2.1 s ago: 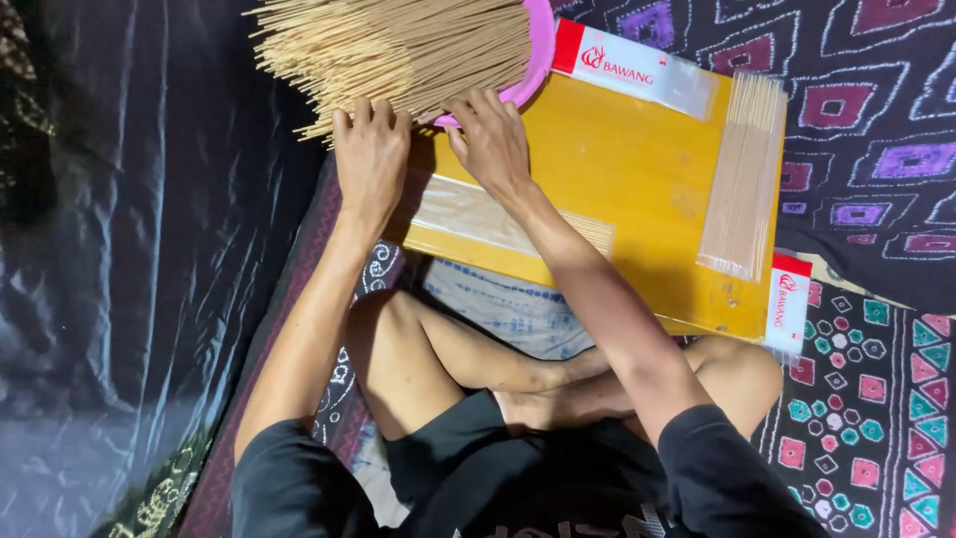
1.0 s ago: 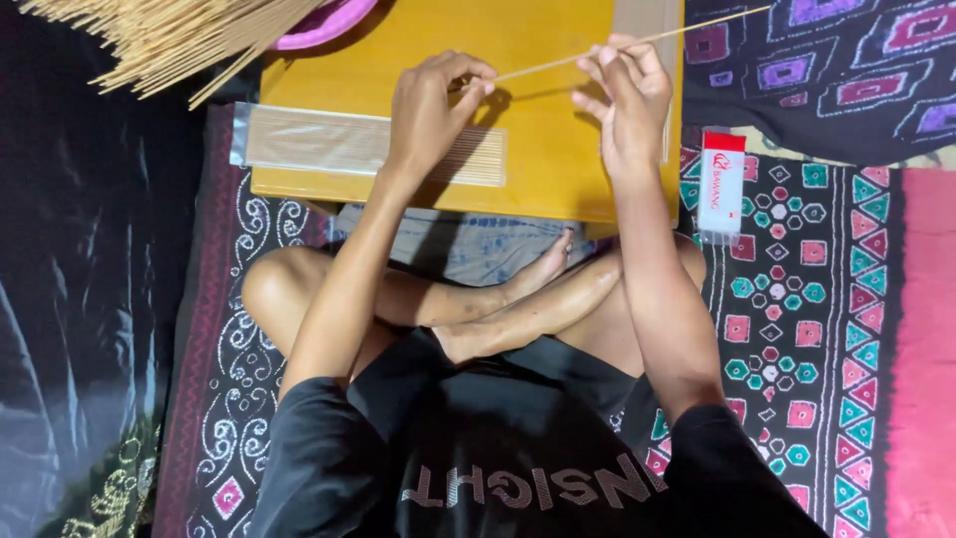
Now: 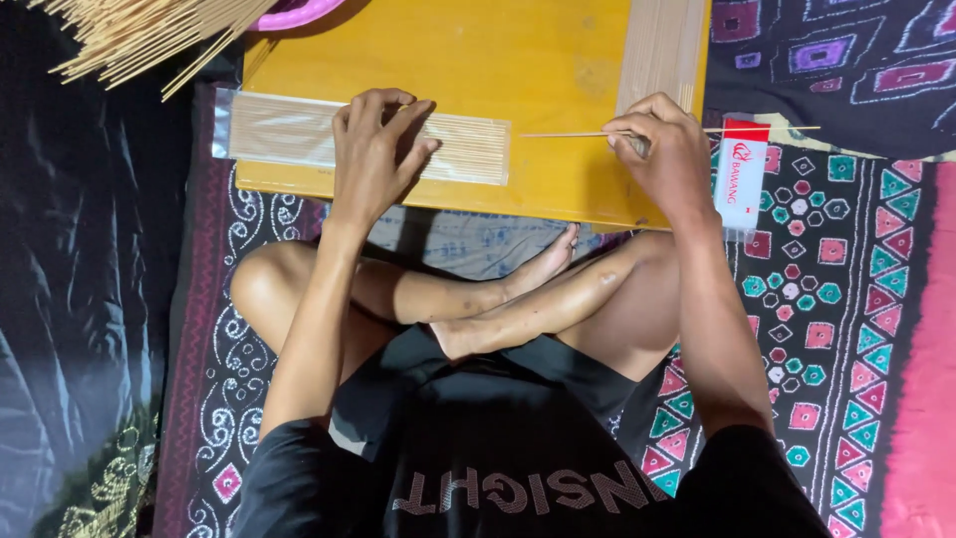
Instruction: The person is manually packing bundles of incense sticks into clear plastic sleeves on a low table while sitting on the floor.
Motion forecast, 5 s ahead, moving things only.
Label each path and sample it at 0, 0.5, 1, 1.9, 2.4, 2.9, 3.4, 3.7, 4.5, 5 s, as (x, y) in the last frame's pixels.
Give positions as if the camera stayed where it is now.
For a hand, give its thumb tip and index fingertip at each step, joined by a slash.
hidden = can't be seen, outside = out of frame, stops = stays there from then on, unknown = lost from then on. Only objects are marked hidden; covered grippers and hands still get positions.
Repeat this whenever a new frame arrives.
single incense stick: (672, 131) (636, 143) (582, 138) (482, 121) (476, 124) (473, 126) (451, 124) (443, 122) (428, 118) (403, 113)
left hand: (440, 143)/(428, 104) (448, 154)/(432, 116) (449, 150)/(430, 114) (442, 150)/(414, 91) (440, 147)/(411, 92) (439, 149)/(417, 105) (437, 148)/(420, 115) stops
right hand: (618, 141)/(610, 132) (606, 150)/(600, 138) (604, 144)/(597, 134) (534, 131)/(530, 112) (575, 147)/(577, 143) (566, 150)/(570, 130) (544, 136)/(546, 135) (570, 141)/(570, 137) (555, 135)/(555, 134) (522, 127)/(525, 124)

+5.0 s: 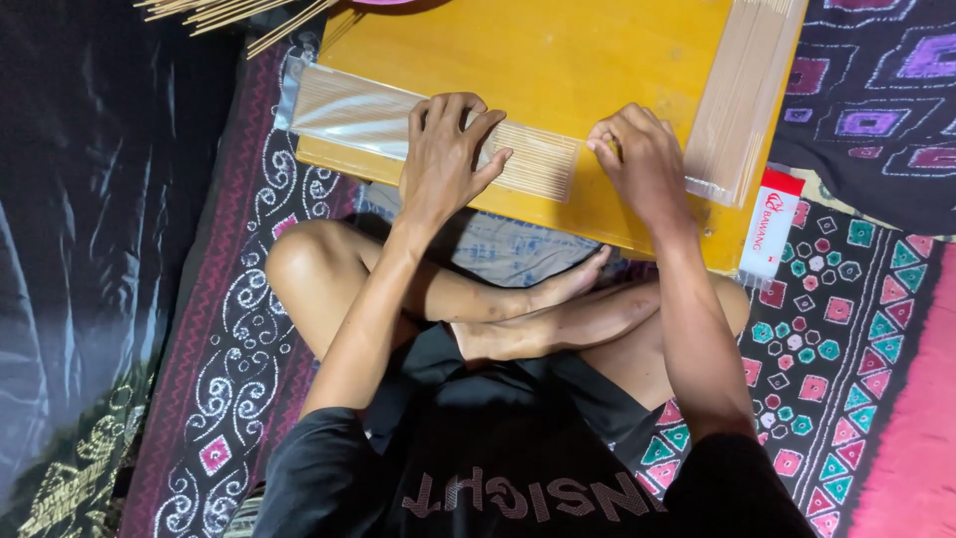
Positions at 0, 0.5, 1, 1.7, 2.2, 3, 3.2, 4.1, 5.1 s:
clear sleeve filled with incense sticks: (429, 133) (428, 133) (426, 135) (422, 138) (427, 134) (413, 138) (410, 158) (419, 190) (613, 171)
left hand: (508, 151)/(498, 118) (507, 153)/(497, 120) (506, 153)/(494, 119) (473, 166)/(480, 115) (410, 146)/(379, 87) (279, 116)/(276, 102) (239, 158)/(218, 148) (466, 271)/(467, 266) (596, 288)/(596, 242)
right hand: (592, 145)/(596, 143) (616, 156)/(614, 153) (586, 175)/(587, 149) (479, 196)/(499, 135) (483, 215)/(527, 148) (480, 135)/(474, 117) (494, 172)/(488, 147) (531, 255)/(517, 264) (608, 281)/(606, 253)

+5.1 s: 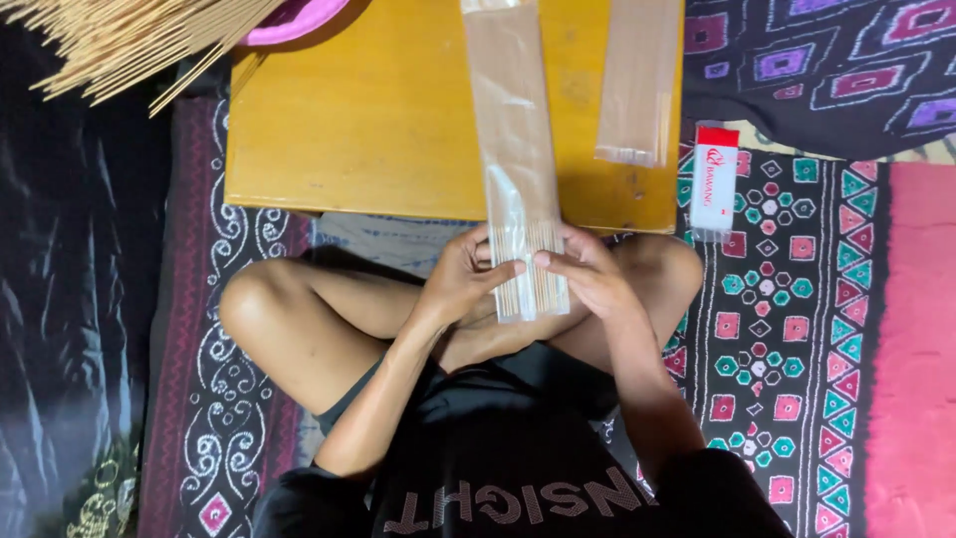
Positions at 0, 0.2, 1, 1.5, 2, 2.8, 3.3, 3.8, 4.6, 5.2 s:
clear sleeve filled with incense sticks: (514, 157) (625, 79) (637, 25) (635, 20) (634, 26) (635, 22) (635, 20) (634, 20) (626, 1) (626, 1)
left hand: (525, 271)/(518, 227) (600, 193)/(600, 158) (612, 81)/(592, 95) (634, 54)/(640, 1) (629, 60)/(643, 3) (633, 54)/(640, 5) (633, 46)/(633, 1) (633, 47)/(630, 1) (415, 29)/(419, 26) outside
right hand: (538, 263)/(531, 236) (618, 192)/(618, 160) (677, 92)/(685, 80) (629, 54)/(652, 0) (628, 58)/(662, 1) (636, 50)/outside (638, 48)/outside (640, 42)/outside (477, 54)/(472, 32) outside

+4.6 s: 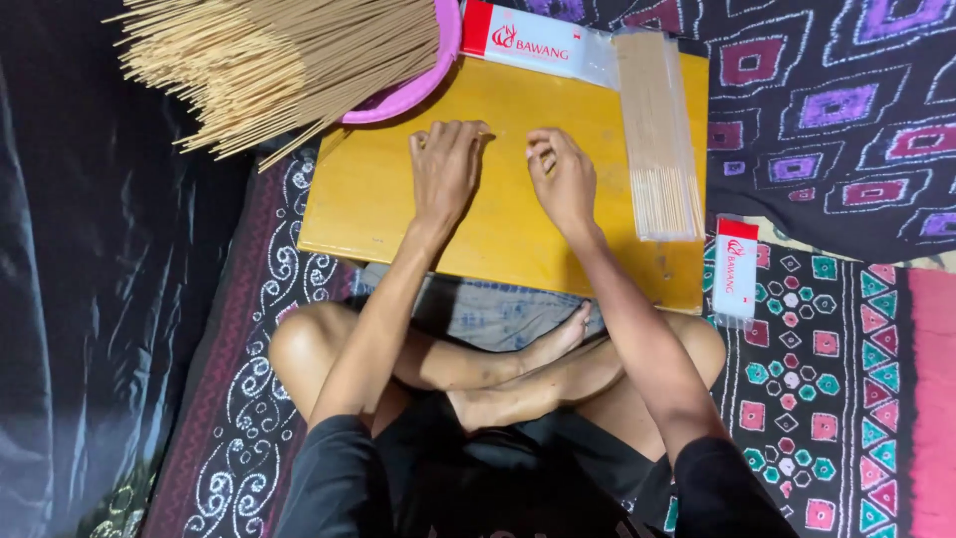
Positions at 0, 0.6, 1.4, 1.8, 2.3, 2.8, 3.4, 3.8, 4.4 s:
red and white Bawang packet of sleeves: (541, 45) (524, 25) (533, 29) (530, 35) (523, 32) (531, 40) (524, 48) (526, 50) (571, 74)
empty clear plastic sleeve: hidden hidden hidden hidden hidden hidden (600, 123) (638, 159) (652, 215)
left hand: (484, 137)/(487, 135) (508, 78)/(508, 29) (563, 78)/(556, 79) (543, 70)/(536, 73) (556, 86)/(548, 80) (544, 90)/(545, 82) (533, 87)/(538, 76) (534, 92)/(538, 81) (611, 273)/(611, 161)
right hand: (532, 158)/(529, 141) (542, 86)/(542, 41) (583, 92)/(578, 62) (562, 77)/(566, 58) (563, 82)/(563, 75) (577, 125)/(573, 115) (640, 206)/(642, 192) (701, 248)/(710, 233) (671, 217)/(678, 209)

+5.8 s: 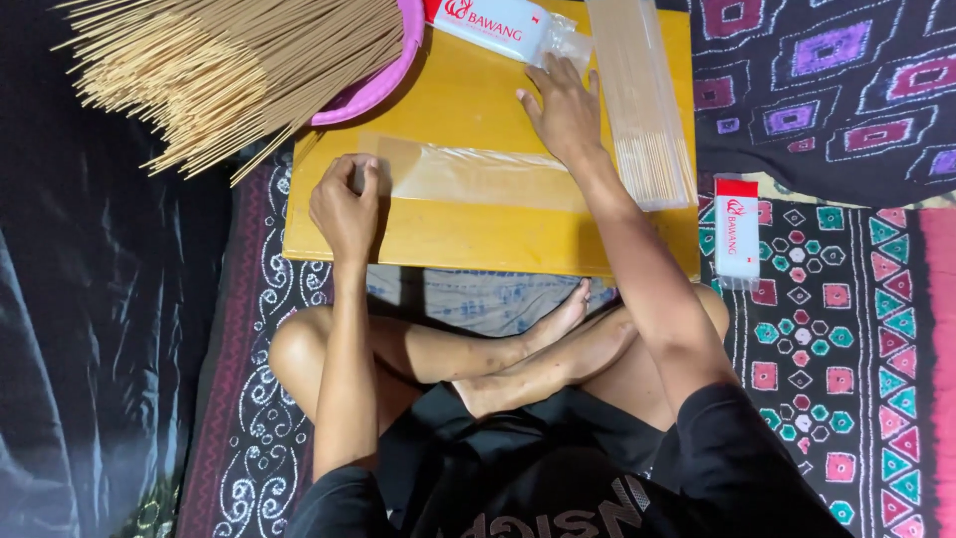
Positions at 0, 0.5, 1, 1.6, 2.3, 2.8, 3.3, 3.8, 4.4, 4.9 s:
empty clear plastic sleeve: (481, 175) (487, 186) (489, 197) (432, 202) (424, 218) (426, 190) (424, 157) (399, 164) (451, 197) (484, 185)
left hand: (370, 166)/(371, 166) (392, 177)/(377, 180) (381, 189)/(387, 193) (335, 186)/(346, 183) (297, 178)/(309, 205) (436, 201)/(415, 171) (350, 96)/(362, 83) (512, 87)/(464, 49) (524, 192)/(531, 133) (346, 204)/(352, 189)
right hand: (522, 94)/(531, 69) (504, 211)/(514, 168) (531, 202)/(548, 162) (526, 206)/(536, 206) (532, 227)/(538, 231) (529, 226)/(536, 222) (538, 223)/(534, 221) (561, 207)/(562, 122) (550, 161)/(558, 159) (616, 157)/(614, 168)

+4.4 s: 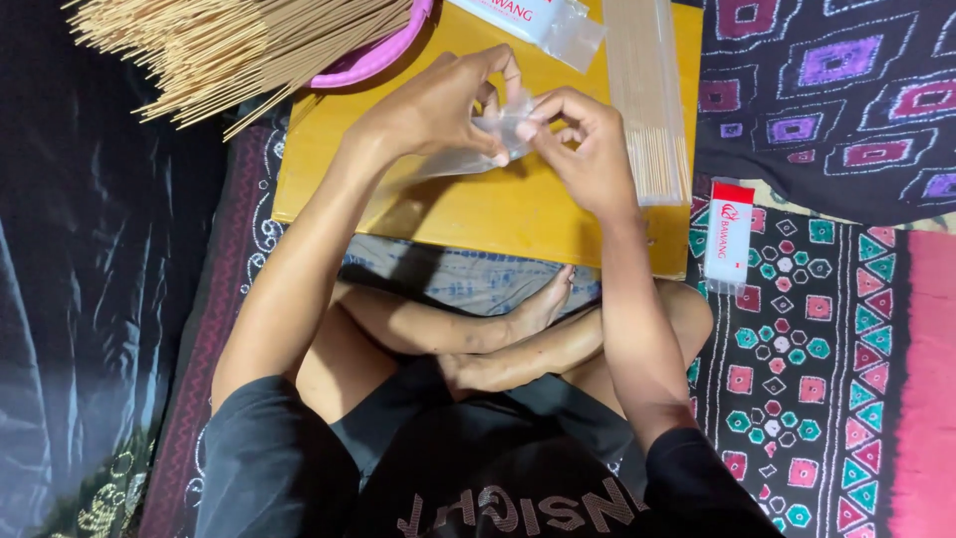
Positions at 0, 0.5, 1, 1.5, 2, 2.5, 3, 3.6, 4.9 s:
empty clear plastic sleeve: (426, 161) (467, 161) (424, 159) (378, 171) (385, 158) (388, 155) (395, 148) (376, 136) (413, 145)
single incense stick: hidden hidden hidden hidden hidden hidden hidden (301, 57) (380, 94)
left hand: (496, 162)/(504, 103) (333, 171)/(339, 158) (293, 150)/(289, 143) (439, 194)/(431, 147) (413, 180)/(377, 135) (416, 156)/(377, 123) (438, 162)/(427, 134) (416, 149)/(400, 131) (353, 120)/(343, 104)
right hand: (523, 133)/(530, 131) (597, 143)/(595, 154) (560, 165)/(555, 163) (478, 186)/(474, 138) (451, 197)/(470, 146) (456, 179)/(475, 137) (495, 152)/(491, 133) (318, 66)/(304, 47) (425, 97)/(419, 94)

